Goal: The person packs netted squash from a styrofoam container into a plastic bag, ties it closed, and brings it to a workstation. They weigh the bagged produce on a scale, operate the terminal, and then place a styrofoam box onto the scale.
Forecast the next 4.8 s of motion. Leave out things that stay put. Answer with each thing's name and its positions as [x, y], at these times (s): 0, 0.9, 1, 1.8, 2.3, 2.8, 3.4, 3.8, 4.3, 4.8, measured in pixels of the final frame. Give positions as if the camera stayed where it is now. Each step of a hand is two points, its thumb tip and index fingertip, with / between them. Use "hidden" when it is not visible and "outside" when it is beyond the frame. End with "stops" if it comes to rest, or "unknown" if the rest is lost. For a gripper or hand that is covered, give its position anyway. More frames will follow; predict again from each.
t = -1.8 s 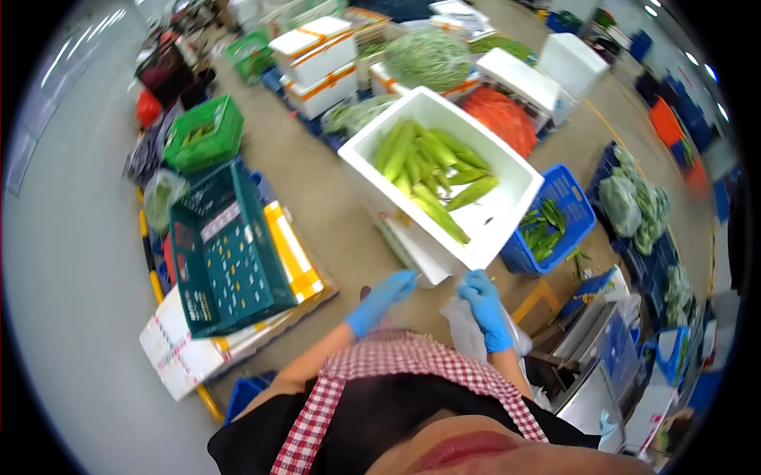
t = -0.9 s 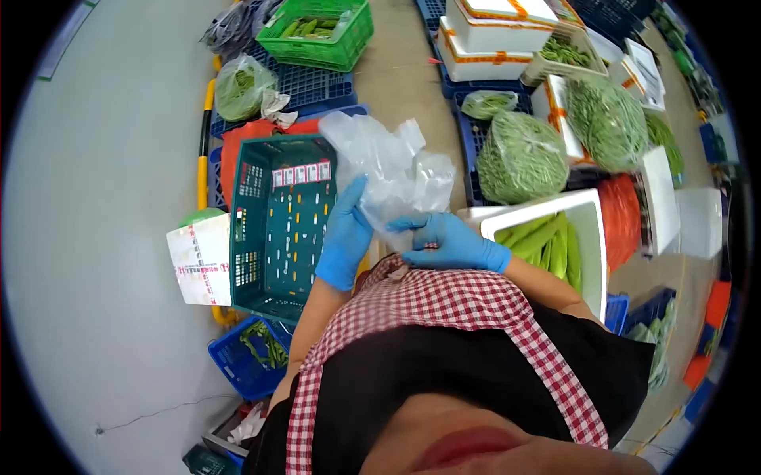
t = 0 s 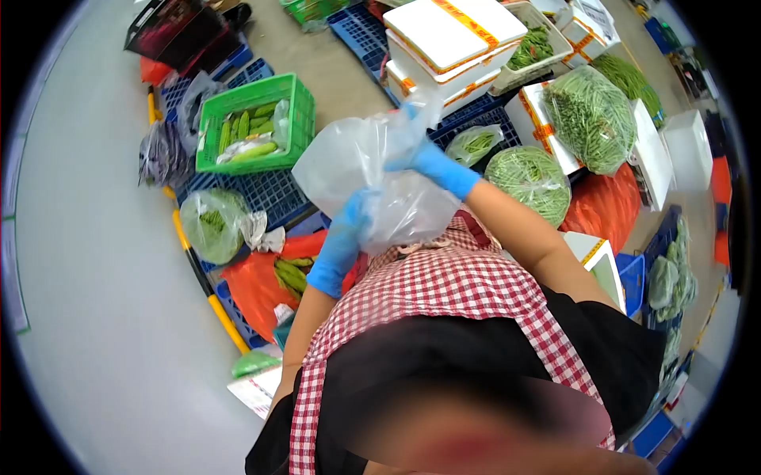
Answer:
clear plastic bag: [375, 178] [280, 48] [279, 29] outside [350, 9] [374, 1] outside outside outside outside
white styrofoam lid with orange tape: [455, 28] outside outside [492, 6] stops
white packing paper: hidden [428, 28] [428, 28] [428, 28] [436, 43] [439, 57] [436, 44] stops
squash in blue foam net: hidden [450, 53] [450, 53] [450, 53] [450, 53] [450, 53] [443, 51] [448, 38] outside outside
left hand: [367, 209]/[367, 192] [269, 42]/[274, 49] [280, 24]/[284, 30] outside/[292, 1] [303, 4]/[305, 9] outside outside outside outside outside
right hand: [387, 159]/[395, 124] outside outside outside [440, 40]/[449, 42] [442, 71]/[438, 72] [444, 42]/[446, 42] [442, 29]/[455, 32] outside outside

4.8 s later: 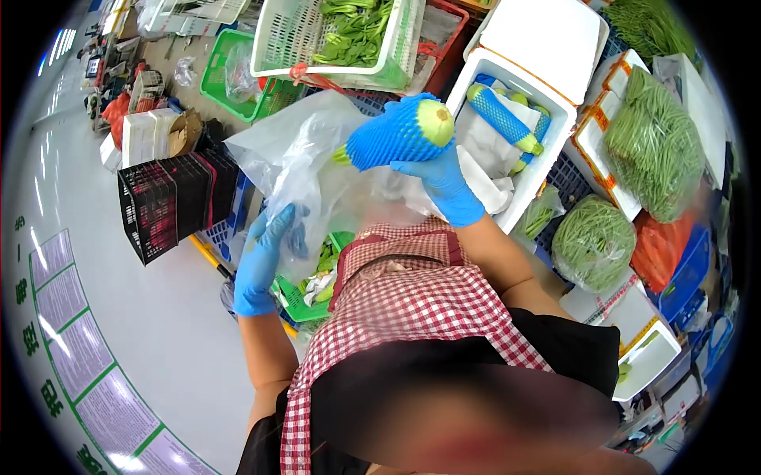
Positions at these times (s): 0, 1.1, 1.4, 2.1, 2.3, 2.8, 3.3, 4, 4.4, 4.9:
clear plastic bag: [307, 166] [394, 139] [371, 128] [363, 144] [372, 126] [376, 97] [380, 89] [390, 83] [387, 83] [378, 84]
white packing paper: [485, 184] [485, 184] [485, 184] [485, 184] [485, 184] [469, 163] [469, 104] stops
squash in blue foam net: [396, 134] [411, 125] [394, 107] hidden hidden hidden hidden hidden hidden hidden
squash in blue foam net: [503, 119] [501, 115] [511, 115] [395, 127] [397, 109] hidden hidden hidden hidden hidden
squash in blue foam net: hidden hidden hidden hidden hidden [490, 114] [479, 108] [401, 78] [392, 83] hidden
squash in blue foam net: hidden hidden hidden hidden hidden [508, 100] [508, 100] [508, 100] [512, 106] [450, 74]
left hand: [286, 209]/[300, 209] [301, 169]/[313, 177] [304, 156]/[317, 156] [254, 179]/[259, 193] [274, 169]/[277, 197] [280, 157]/[298, 159] [278, 146]/[298, 148] [280, 153]/[300, 132] [306, 158]/[319, 139] [324, 152]/[340, 132]
right hand: [395, 160]/[407, 108] [498, 119]/[510, 96] [513, 108]/[501, 104] [445, 94]/[429, 86] [502, 106]/[512, 92] [478, 174]/[482, 172] [467, 104]/[485, 94] [374, 146]/[354, 132] [503, 105]/[527, 101] [463, 94]/[480, 58]

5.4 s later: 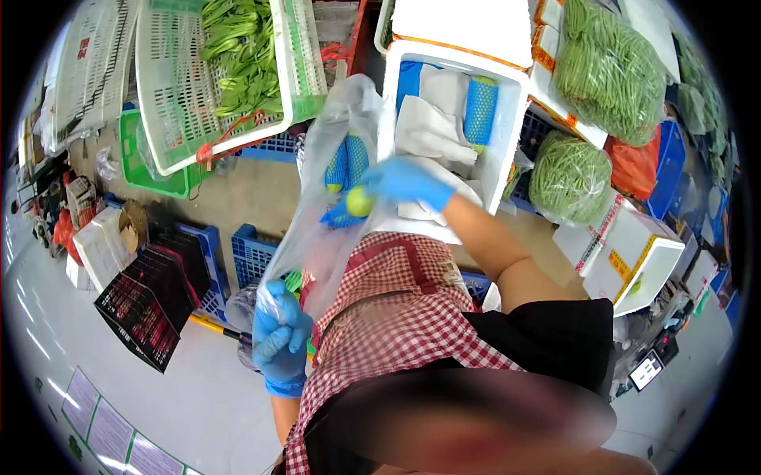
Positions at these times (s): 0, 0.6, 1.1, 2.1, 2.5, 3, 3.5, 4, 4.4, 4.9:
clear plastic bag: [333, 190] [320, 201] [326, 227] [327, 209] [323, 207] [312, 224] [307, 237] [299, 247] [315, 249] [311, 241]
white packing paper: [435, 154] [435, 154] [435, 154] [441, 185] [452, 150] [423, 155] stops
squash in blue foam net: [347, 208] [326, 181] hidden hidden hidden hidden hidden hidden hidden hidden
squash in blue foam net: [479, 113] [459, 112] [341, 220] [337, 204] [326, 204] [287, 244] [271, 290] [253, 312] [289, 284] [284, 276]
squash in blue foam net: hidden hidden hidden hidden [423, 176] [418, 167] [407, 147] [418, 204] [324, 242] [325, 236]
left hand: [285, 337]/[277, 285] [296, 344]/[293, 306] [293, 344]/[285, 283] [272, 342]/[270, 295] [268, 349]/[263, 303] [276, 356]/[273, 301] [284, 367]/[282, 312] [287, 364]/[286, 304] [270, 371]/[265, 316] [275, 369]/[269, 314]
right hand: [369, 195]/[359, 171] [449, 107]/[470, 103] [360, 224]/[325, 192] [389, 178]/[388, 165] [454, 179]/[456, 173] [420, 181]/[426, 156] [412, 163]/[424, 139] [396, 232]/[375, 193] [382, 178]/[376, 178] [414, 194]/[417, 174]

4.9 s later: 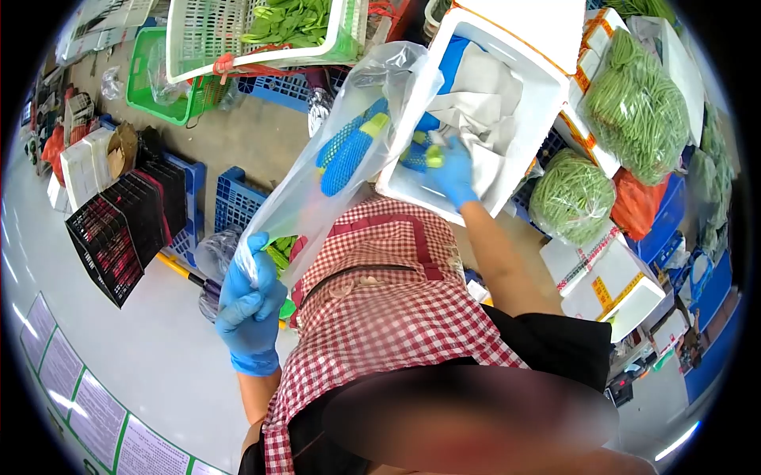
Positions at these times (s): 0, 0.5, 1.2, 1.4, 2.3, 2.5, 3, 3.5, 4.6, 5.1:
clear plastic bag: [339, 154] [335, 160] [325, 164] [323, 145] [350, 128] [346, 122] [342, 111] [307, 139] [253, 191] [236, 215]
white packing paper: [478, 126] [464, 99] [435, 100] [456, 103] [460, 135] [448, 157] [493, 119] [473, 146] [475, 22] [97, 92]
squash in blue foam net: [421, 154] [420, 156] [326, 162] [328, 151] [345, 138] [344, 132] [335, 128] hidden hidden hidden
left hand: [255, 304]/[260, 234] [264, 305]/[272, 231] [256, 299]/[262, 235] [245, 293]/[257, 231] [259, 280]/[268, 223] [258, 276]/[267, 220] [255, 270]/[269, 218] [272, 276]/[279, 228] [266, 292]/[274, 248] [271, 297]/[271, 254]
right hand: [432, 160]/[440, 141] [419, 188]/[405, 148] [403, 137]/[394, 126] [473, 111]/[486, 99] [471, 130]/[475, 112] [457, 160]/[461, 152] [512, 97]/[504, 97] [485, 142]/[473, 140] [481, 34]/[468, 18] [87, 107]/[71, 106]

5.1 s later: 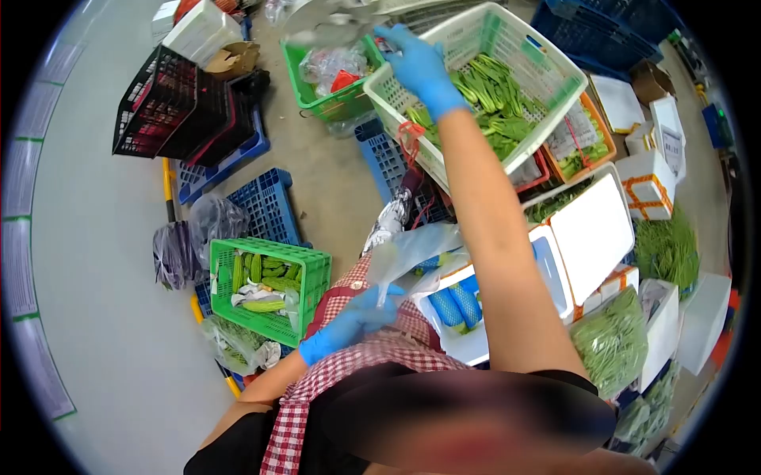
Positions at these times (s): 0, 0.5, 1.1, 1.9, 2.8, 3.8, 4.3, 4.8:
clear plastic bag: [410, 252] [473, 261] [472, 264] [525, 292] [477, 248] [474, 234] stops
white packing paper: [333, 21] hidden hidden [334, 69] stops
squash in blue foam net: hidden [473, 264] [472, 264] [523, 290] hidden hidden hidden hidden
squash in blue foam net: [467, 304] [468, 299] [466, 297] [480, 330] [467, 245] [462, 226] [469, 224] [481, 235]
squash in blue foam net: [447, 310] [447, 310] [447, 310] [447, 310] hidden [446, 304] [476, 326] [449, 240]
left hand: [388, 317]/[400, 291] [404, 311]/[410, 287] [406, 308]/[410, 283] [453, 347]/[470, 240] [375, 271]/[390, 228] [377, 245]/[382, 214] [386, 257]/[399, 225] [381, 245]/[389, 216]
right hand: [386, 53]/[381, 30] [475, 303]/[480, 300] [468, 311]/[479, 298] [476, 330]/[475, 328] [467, 268]/[447, 262] [450, 316]/[462, 302] [484, 343]/[480, 321] [457, 255]/[454, 240]

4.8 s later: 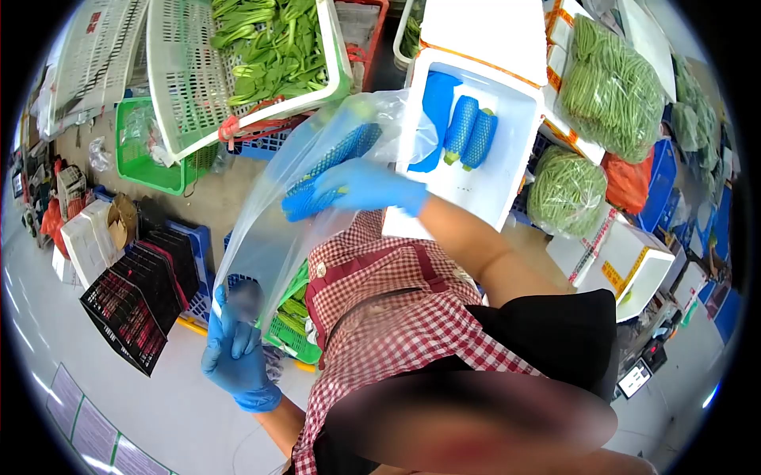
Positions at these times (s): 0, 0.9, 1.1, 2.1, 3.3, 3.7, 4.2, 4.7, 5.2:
clear plastic bag: [309, 190] [304, 188] [310, 189] [316, 181] [317, 175] [268, 250] [277, 256] [321, 259] [320, 345]
squash in blue foam net: [315, 197] [321, 177] hidden hidden hidden hidden hidden hidden hidden
squash in blue foam net: [459, 128] [446, 157] [316, 192] [325, 174] [331, 186] [266, 265] [285, 267] [337, 263] hidden
squash in blue foam net: [479, 139] [479, 139] [479, 139] [449, 160] [301, 181] [240, 260] [260, 266] [309, 274] hidden
blue wrapped ice bottle: [433, 120] [433, 120] [433, 120] [433, 120] [444, 159] [460, 221] [68, 255] [117, 294] hidden
left hand: [218, 344]/[222, 287] [229, 331]/[235, 276] [237, 339]/[237, 280] [236, 330]/[239, 273] [242, 335]/[241, 284] [245, 337]/[243, 296] [255, 340]/[252, 302] [270, 365]/[265, 339] [262, 375]/[267, 369]
right hand: [336, 200]/[318, 192] [446, 192]/[431, 172] [348, 187]/[332, 167] [457, 194]/[432, 172] [446, 160]/[438, 158] [485, 219]/[474, 194] [261, 165]/[257, 110] [413, 168]/[399, 167] [369, 345]/[371, 337]

